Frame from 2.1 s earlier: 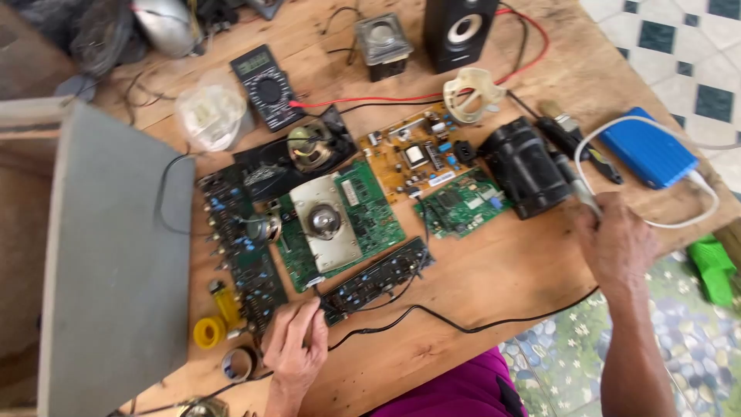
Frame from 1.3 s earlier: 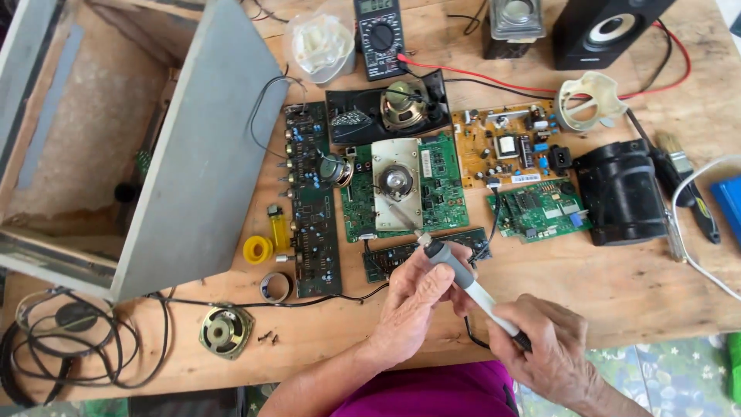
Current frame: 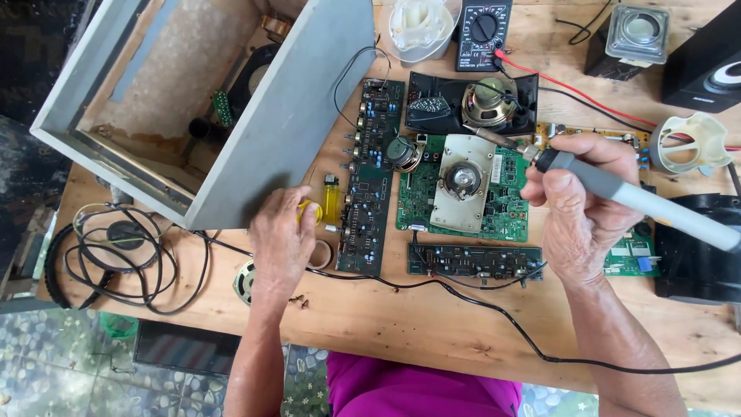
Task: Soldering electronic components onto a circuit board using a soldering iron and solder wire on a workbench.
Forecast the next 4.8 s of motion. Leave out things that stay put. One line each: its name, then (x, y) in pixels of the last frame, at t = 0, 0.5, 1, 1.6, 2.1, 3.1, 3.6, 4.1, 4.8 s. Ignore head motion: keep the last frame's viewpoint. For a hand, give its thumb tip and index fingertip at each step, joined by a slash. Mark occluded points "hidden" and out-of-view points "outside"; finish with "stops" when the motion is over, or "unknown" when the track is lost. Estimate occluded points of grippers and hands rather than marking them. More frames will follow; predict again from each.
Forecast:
grey and white soldering iron: (619, 192) (671, 177) (713, 252) (680, 261) (489, 197) (497, 202) (523, 149) (517, 144) (507, 149)
yellow solder wire spool: (309, 212) (300, 213) (309, 210) (300, 222) (402, 246) (393, 236) (370, 194) (368, 189) (377, 189)
left hand: (309, 205)/(309, 191) (285, 233)/(287, 219) (321, 231)/(308, 210) (315, 232)/(304, 220) (404, 264)/(405, 253) (388, 250)/(384, 236) (379, 204)/(367, 183) (376, 198)/(366, 177) (388, 200)/(375, 182)
right hand: (563, 169)/(570, 146) (678, 204)/(641, 188) (627, 206)/(647, 172) (580, 218)/(611, 193) (441, 201)/(461, 154) (456, 183)/(463, 160) (484, 142)/(478, 129) (485, 140)/(480, 137) (477, 143)/(474, 141)

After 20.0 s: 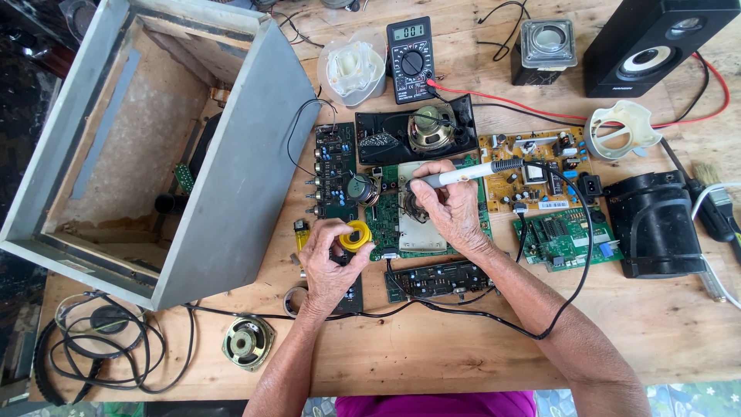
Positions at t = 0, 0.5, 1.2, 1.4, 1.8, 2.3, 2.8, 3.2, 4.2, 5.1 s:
grey and white soldering iron: (440, 180) (440, 179) (441, 180) (455, 176) (453, 178) (443, 182) (441, 182) (441, 183) (453, 176) (504, 165)
yellow solder wire spool: (354, 236) (356, 236) (356, 235) (354, 237) (353, 237) (354, 236) (354, 236) (355, 235) (354, 236) (388, 260)
left hand: (372, 240)/(351, 231) (372, 240)/(352, 229) (372, 241)/(353, 229) (370, 240)/(352, 230) (367, 241)/(351, 231) (370, 240)/(351, 229) (369, 240)/(350, 229) (370, 239)/(351, 229) (371, 240)/(352, 229) (401, 269)/(389, 256)
right hand: (415, 180)/(415, 176) (415, 181)/(415, 176) (416, 182)/(418, 177) (424, 174)/(425, 172) (421, 177)/(423, 173) (414, 183)/(414, 177) (413, 183)/(413, 177) (412, 184)/(413, 178) (421, 176)/(423, 172) (476, 159)/(469, 164)

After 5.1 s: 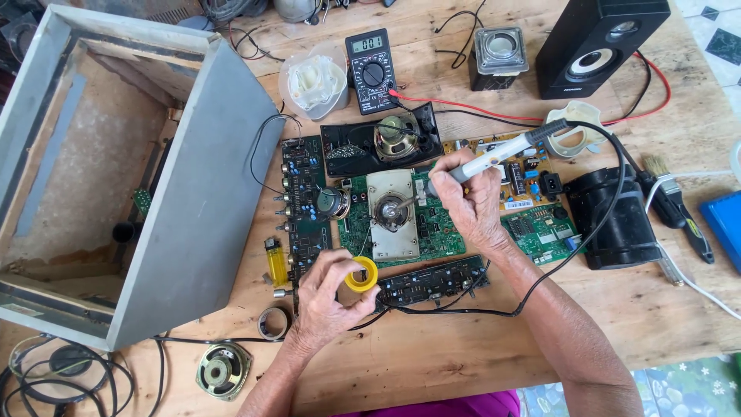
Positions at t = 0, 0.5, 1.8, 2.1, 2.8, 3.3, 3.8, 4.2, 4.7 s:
grey and white soldering iron: (464, 171) (448, 184) (440, 197) (465, 226) (466, 249) stops
yellow solder wire spool: (360, 273) (372, 286) stops
left hand: (374, 281)/(360, 269) (383, 296)/(368, 279) stops
right hand: (437, 167)/(432, 172) (424, 191)/(425, 192) (420, 203)/(421, 205) (438, 232)/(440, 218) (434, 247)/(437, 233) stops

